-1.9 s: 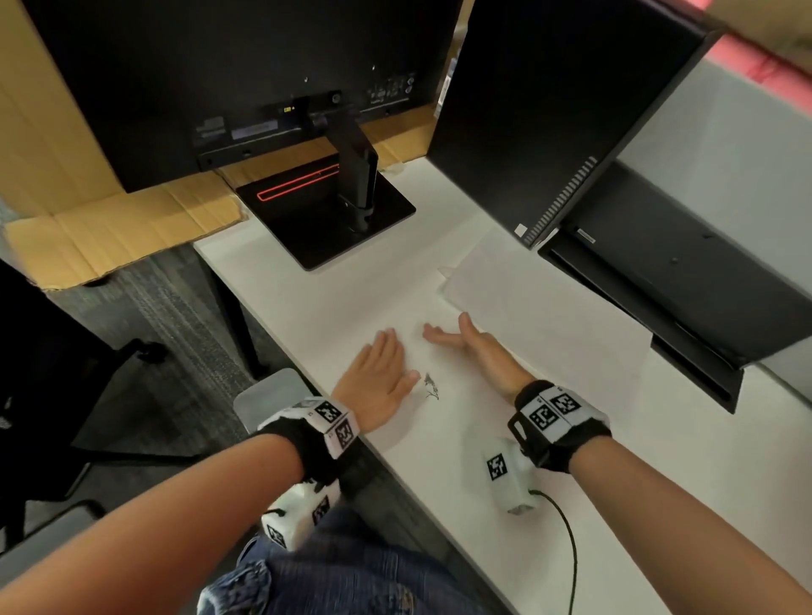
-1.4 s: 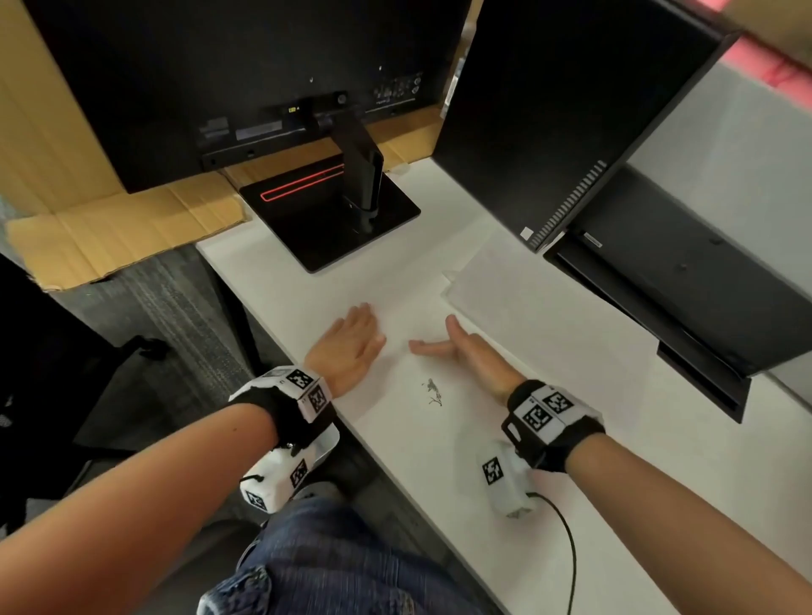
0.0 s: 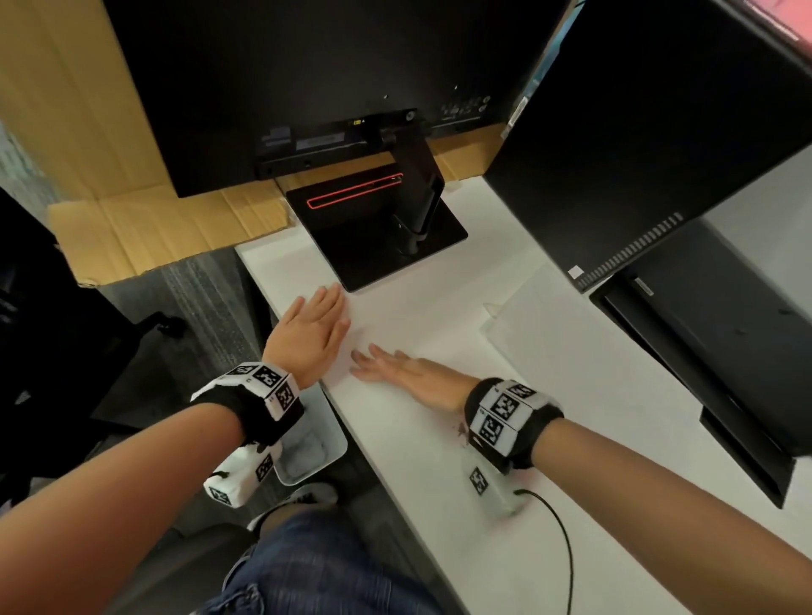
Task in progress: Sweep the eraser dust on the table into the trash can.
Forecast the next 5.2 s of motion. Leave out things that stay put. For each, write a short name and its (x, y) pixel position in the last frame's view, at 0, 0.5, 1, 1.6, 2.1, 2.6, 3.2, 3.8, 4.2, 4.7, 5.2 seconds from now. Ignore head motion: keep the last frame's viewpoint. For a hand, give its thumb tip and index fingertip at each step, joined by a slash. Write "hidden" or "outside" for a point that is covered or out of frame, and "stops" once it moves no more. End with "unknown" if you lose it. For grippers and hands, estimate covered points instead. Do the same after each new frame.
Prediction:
left hand: (344, 319)/(340, 288) (443, 418)/(436, 389) (436, 400)/(427, 358) (422, 382)/(410, 348) (445, 358)/(445, 362) (416, 361)/(417, 363) (441, 381)/(441, 360) (441, 386)/(442, 364) (423, 364)/(429, 345) (451, 399)/(452, 393) (404, 337)/(411, 333)
right hand: (369, 355)/(348, 370) (493, 340)/(460, 343) (559, 389)/(508, 378) (549, 395)/(515, 384) (594, 485)/(585, 469) (545, 448)/(554, 435) (514, 445)/(536, 444) (513, 522)/(555, 534) (476, 428)/(508, 435) (475, 414)/(475, 400) (466, 426)/(485, 411)

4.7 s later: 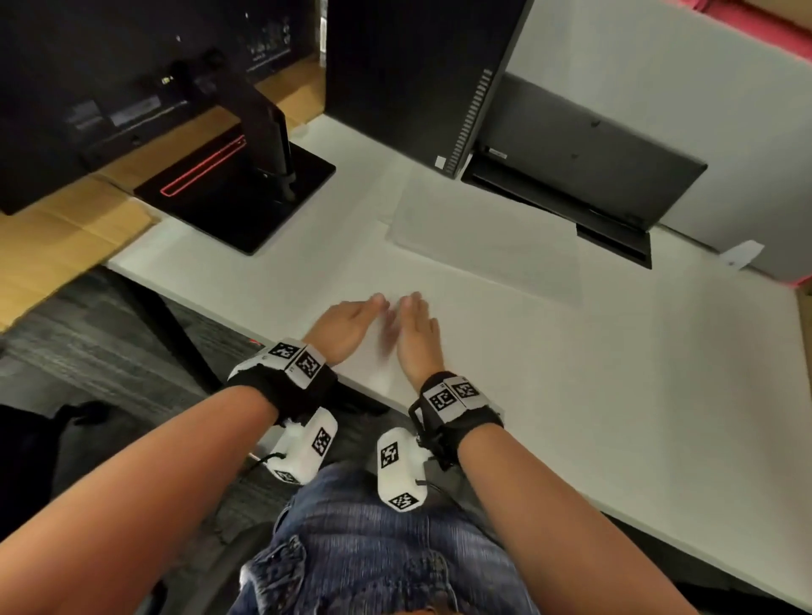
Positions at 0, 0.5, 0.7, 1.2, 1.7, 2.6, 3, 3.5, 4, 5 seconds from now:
left hand: (383, 295)/(385, 298) (317, 265)/(325, 265) (308, 264)/(318, 265) (309, 269)/(320, 271) (311, 276)/(316, 275) (378, 321)/(368, 307) (359, 305)/(345, 290) (337, 285)/(328, 278) (338, 280)/(332, 274) (290, 286)/(272, 265)
right hand: (407, 297)/(406, 294) (406, 312)/(418, 298) (381, 302)/(372, 296) (368, 302)/(360, 297) (375, 315)/(390, 304) (459, 289)/(466, 293) (426, 271)/(423, 271) (378, 236)/(374, 247) (347, 233)/(334, 257) (322, 275)/(315, 315)

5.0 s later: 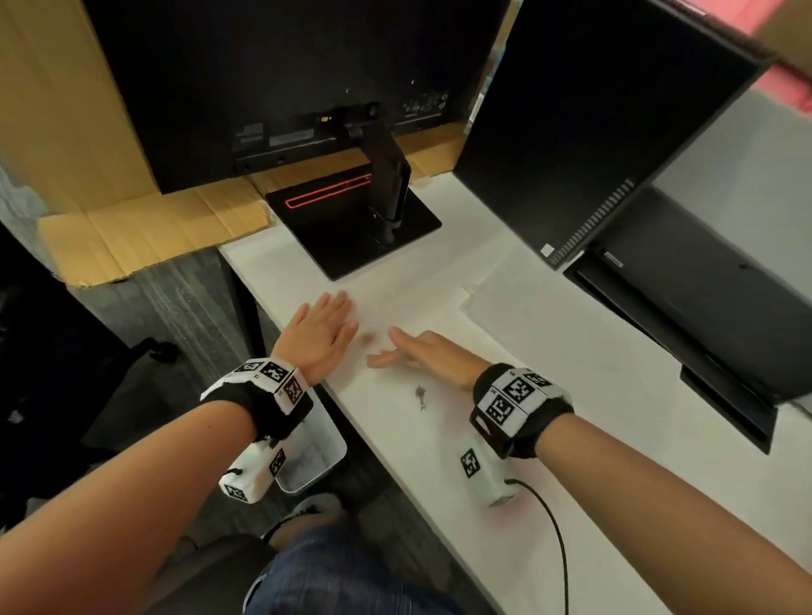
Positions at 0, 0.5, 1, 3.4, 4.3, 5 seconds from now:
white plastic trash can: (308, 446) (308, 446) (308, 446) (296, 436) (316, 437) (311, 485)
left hand: (354, 322)/(348, 295) (394, 339)/(396, 321) (339, 358)/(359, 337) (260, 415)/(255, 404) (277, 361)/(269, 363) (287, 384)/(288, 375)
right hand: (384, 328)/(365, 361) (481, 372)/(481, 363) (493, 437)/(506, 427) (337, 450)/(344, 449) (393, 432)/(399, 428) (347, 460)/(350, 463)

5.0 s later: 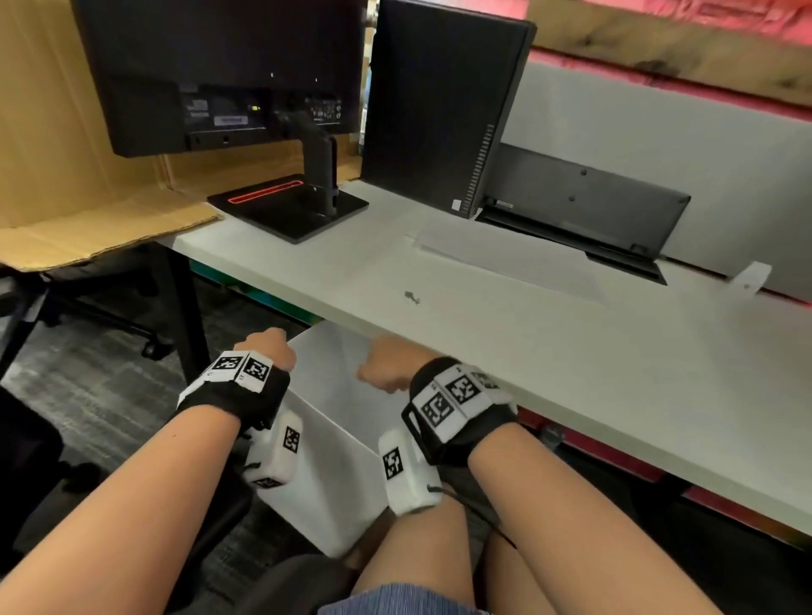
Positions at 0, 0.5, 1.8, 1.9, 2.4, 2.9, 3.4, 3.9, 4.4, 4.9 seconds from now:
small pile of grey eraser dust: (412, 297) (412, 297) (386, 307) (380, 306) (373, 315) hidden hidden hidden hidden hidden
right hand: (369, 365)/(371, 375) (426, 271)/(444, 291) (412, 274)/(425, 293) (390, 271)/(403, 291) (395, 271)/(391, 298) (360, 285)/(353, 306) (319, 316)/(320, 351) (345, 298)/(346, 300) (344, 305)/(337, 315) (366, 312)/(372, 307)

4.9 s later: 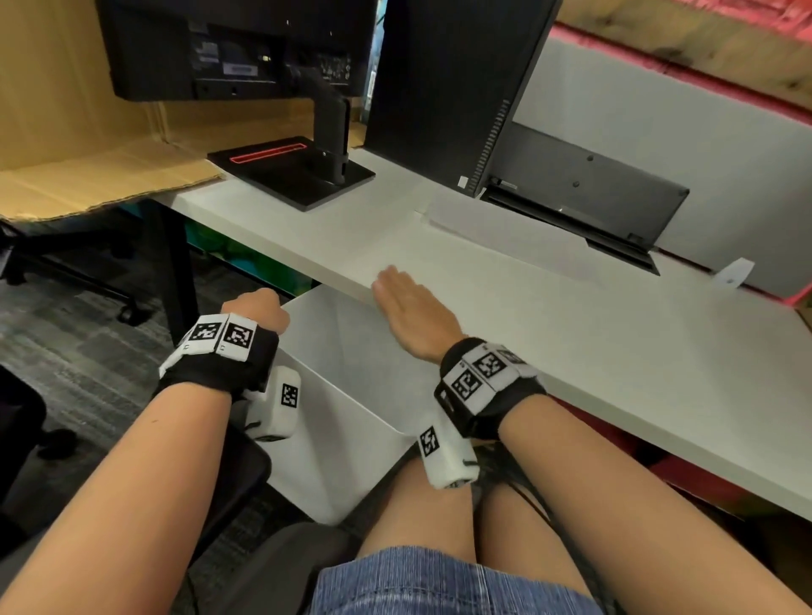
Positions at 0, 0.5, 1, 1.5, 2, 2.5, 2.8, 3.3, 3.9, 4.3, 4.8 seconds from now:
white plastic trash can: (340, 401) (355, 404) (355, 400) (345, 404) (349, 403) (355, 404) (353, 402) (352, 400) (340, 399) (336, 382) (324, 365)
left hand: (274, 314)/(267, 317) (284, 320)/(279, 319) (280, 317)/(276, 321) (281, 316)/(275, 322) (282, 317)/(278, 323) (283, 318)/(279, 324) (285, 319)/(280, 325) (280, 317)/(276, 323) (268, 314)/(263, 317) (254, 308)/(248, 314) (238, 301)/(231, 310)
right hand: (385, 287)/(387, 282) (501, 301)/(506, 305) (496, 265)/(469, 277) (394, 282)/(373, 299) (438, 301)/(479, 307) (533, 287)/(521, 303) (466, 314)/(491, 323) (487, 284)/(479, 297) (396, 271)/(406, 292) (420, 224)/(438, 244) (344, 252)/(357, 238)

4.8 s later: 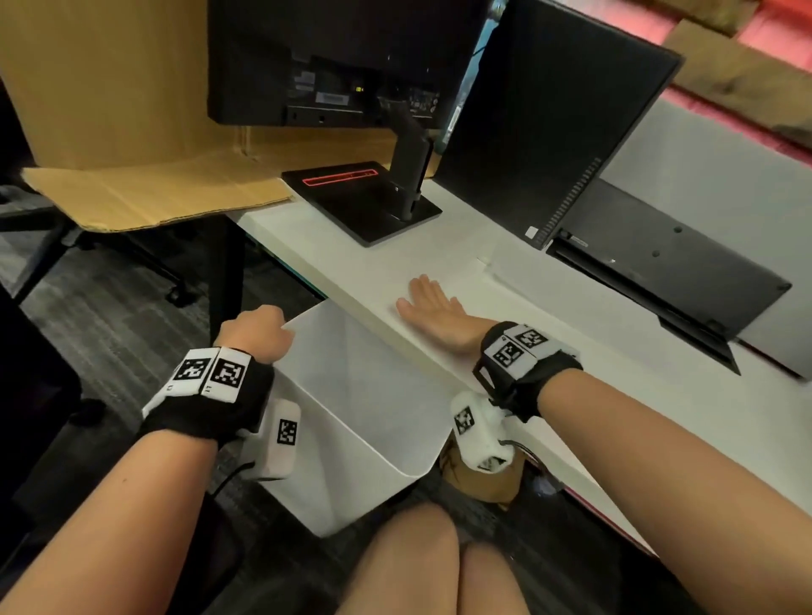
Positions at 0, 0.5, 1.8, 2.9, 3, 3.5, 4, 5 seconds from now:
white plastic trash can: (355, 412) (357, 420) (362, 435) (360, 436) (357, 435) (348, 420) (332, 429) (363, 438)
left hand: (282, 329)/(274, 337) (286, 328)/(276, 339) (302, 335)/(292, 343) (309, 336)/(296, 343) (307, 336)/(294, 342) (294, 330)/(287, 344) (286, 341)/(279, 353) (292, 354)/(282, 361)
right hand: (400, 302)/(415, 284) (408, 256)/(421, 255) (455, 303)/(481, 301) (393, 327)/(405, 312) (397, 305)/(399, 296) (381, 322)/(379, 307) (379, 324)/(375, 304) (540, 340)/(552, 350)

